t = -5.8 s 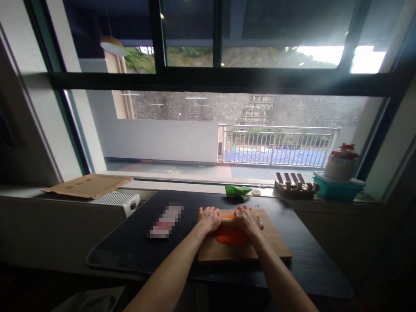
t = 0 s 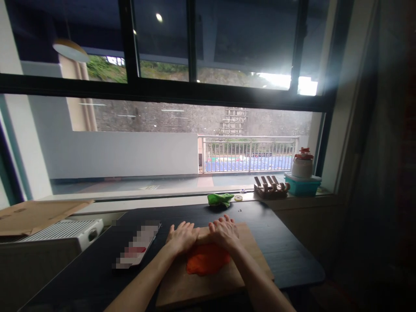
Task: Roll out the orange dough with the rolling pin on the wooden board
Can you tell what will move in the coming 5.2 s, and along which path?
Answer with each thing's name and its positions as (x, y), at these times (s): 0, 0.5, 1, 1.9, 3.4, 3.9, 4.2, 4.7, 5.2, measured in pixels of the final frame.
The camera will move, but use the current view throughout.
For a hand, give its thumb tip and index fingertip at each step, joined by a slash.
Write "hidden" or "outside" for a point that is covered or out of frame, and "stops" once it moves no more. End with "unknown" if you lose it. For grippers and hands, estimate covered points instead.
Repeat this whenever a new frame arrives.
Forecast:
wooden rolling pin: (205, 235) (205, 242) (205, 232) (206, 232) (213, 236) (213, 246) (213, 240) (213, 239) (212, 236)
left hand: (198, 228)/(196, 226) (198, 234)/(194, 224) (199, 224)/(195, 220) (200, 223)/(196, 220) (200, 222)/(197, 218) (204, 238)/(204, 234) (205, 228)/(204, 226) (206, 228)/(203, 223) (204, 226)/(202, 222)
right hand: (210, 222)/(213, 228) (211, 232)/(214, 229) (208, 219)/(211, 225) (210, 220)/(213, 226) (216, 227)/(216, 220) (217, 235)/(218, 234) (216, 225)/(217, 229) (213, 225)/(216, 225) (213, 222)/(215, 223)

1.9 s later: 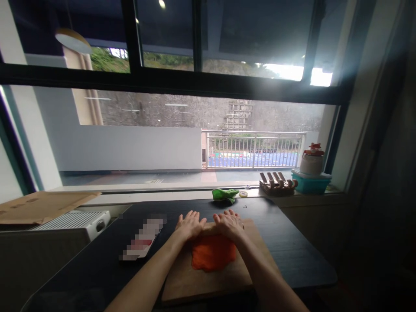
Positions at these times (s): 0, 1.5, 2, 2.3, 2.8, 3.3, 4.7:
wooden rolling pin: (211, 228) (218, 232) (218, 243) (218, 236) (218, 235) (217, 232) (217, 230)
left hand: (205, 219)/(201, 215) (205, 218)/(202, 213) (209, 234)/(210, 230) (210, 224)/(209, 221) (211, 224)/(208, 219) (209, 222)/(207, 218) (208, 219)/(204, 215)
right hand: (215, 216)/(218, 222) (222, 223)/(221, 217) (222, 232)/(223, 231) (221, 222)/(222, 225) (218, 221)/(221, 221) (218, 219)/(220, 219) (216, 215)/(219, 218)

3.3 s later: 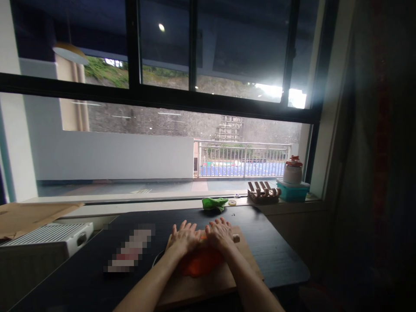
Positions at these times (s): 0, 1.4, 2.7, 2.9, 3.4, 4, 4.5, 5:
right hand: (207, 227)/(209, 228) (205, 224)/(208, 227) (205, 228)/(207, 233) (208, 237)/(208, 241) (206, 229)/(207, 233) (207, 236)/(207, 239) (206, 231)/(207, 236) (205, 228)/(207, 225)

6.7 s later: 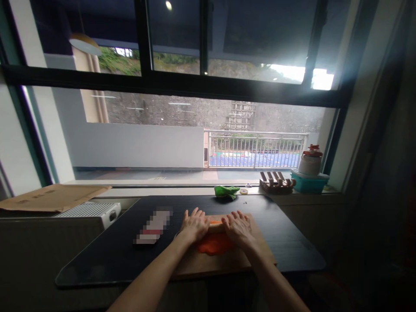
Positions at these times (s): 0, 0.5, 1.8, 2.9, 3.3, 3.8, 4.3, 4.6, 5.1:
wooden rolling pin: (216, 227) (217, 236) (217, 236) (218, 231) (217, 227) (218, 235) (217, 223) (219, 234) (218, 222)
left hand: (210, 218)/(206, 214) (208, 232)/(208, 225) (207, 233)/(206, 224) (210, 222)/(208, 220) (210, 217)/(208, 216) (210, 230)/(206, 221) (210, 215)/(208, 214) (211, 232)/(208, 224) (211, 221)/(207, 214)
right hand: (225, 220)/(226, 220) (229, 240)/(230, 230) (226, 243)/(229, 228) (226, 230)/(228, 223) (225, 221)/(226, 224) (227, 240)/(230, 226) (225, 217)/(226, 221) (228, 242)/(231, 227) (224, 216)/(226, 219)

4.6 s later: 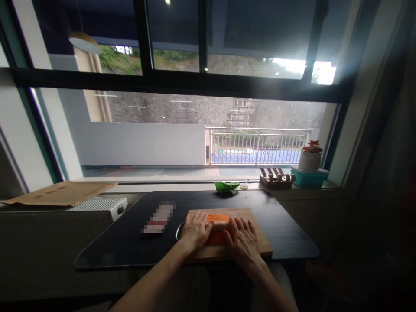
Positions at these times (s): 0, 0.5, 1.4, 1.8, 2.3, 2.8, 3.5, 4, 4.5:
wooden rolling pin: (219, 225) (218, 215) (219, 223) (216, 215) (220, 225) (215, 213) (219, 222) (215, 213) (218, 227)
left hand: (211, 223)/(209, 217) (212, 214)/(208, 208) (213, 215)/(208, 209) (212, 210)/(207, 204) (213, 224)/(208, 212) (209, 209)/(206, 202) (213, 221)/(208, 211) (211, 207)/(205, 203) (211, 228)/(208, 218)
right hand: (227, 233)/(230, 220) (224, 209)/(226, 212) (226, 221)/(229, 214) (221, 205)/(224, 210) (227, 229)/(232, 216) (219, 202)/(222, 207) (226, 227)/(230, 215) (219, 203)/(222, 208) (227, 230)/(230, 224)

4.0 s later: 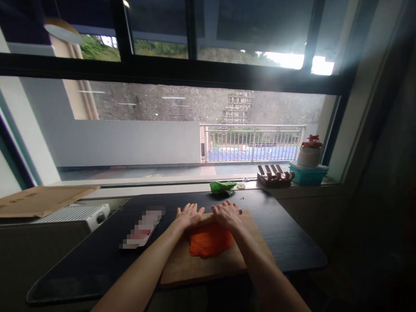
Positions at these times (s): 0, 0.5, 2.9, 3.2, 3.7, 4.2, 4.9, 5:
wooden rolling pin: (209, 218) (213, 237) (215, 225) (214, 224) (215, 230) (214, 227) (215, 227) (215, 223)
left hand: (205, 212)/(199, 207) (204, 239)/(202, 226) (220, 208)/(215, 203) (219, 212)/(214, 205) (221, 219)/(219, 216) unknown
right hand: (213, 207)/(218, 212) (222, 241)/(226, 232) (239, 214)/(235, 209) (252, 212)/(249, 208) (246, 218)/(247, 212) (256, 220)/(251, 212) stops

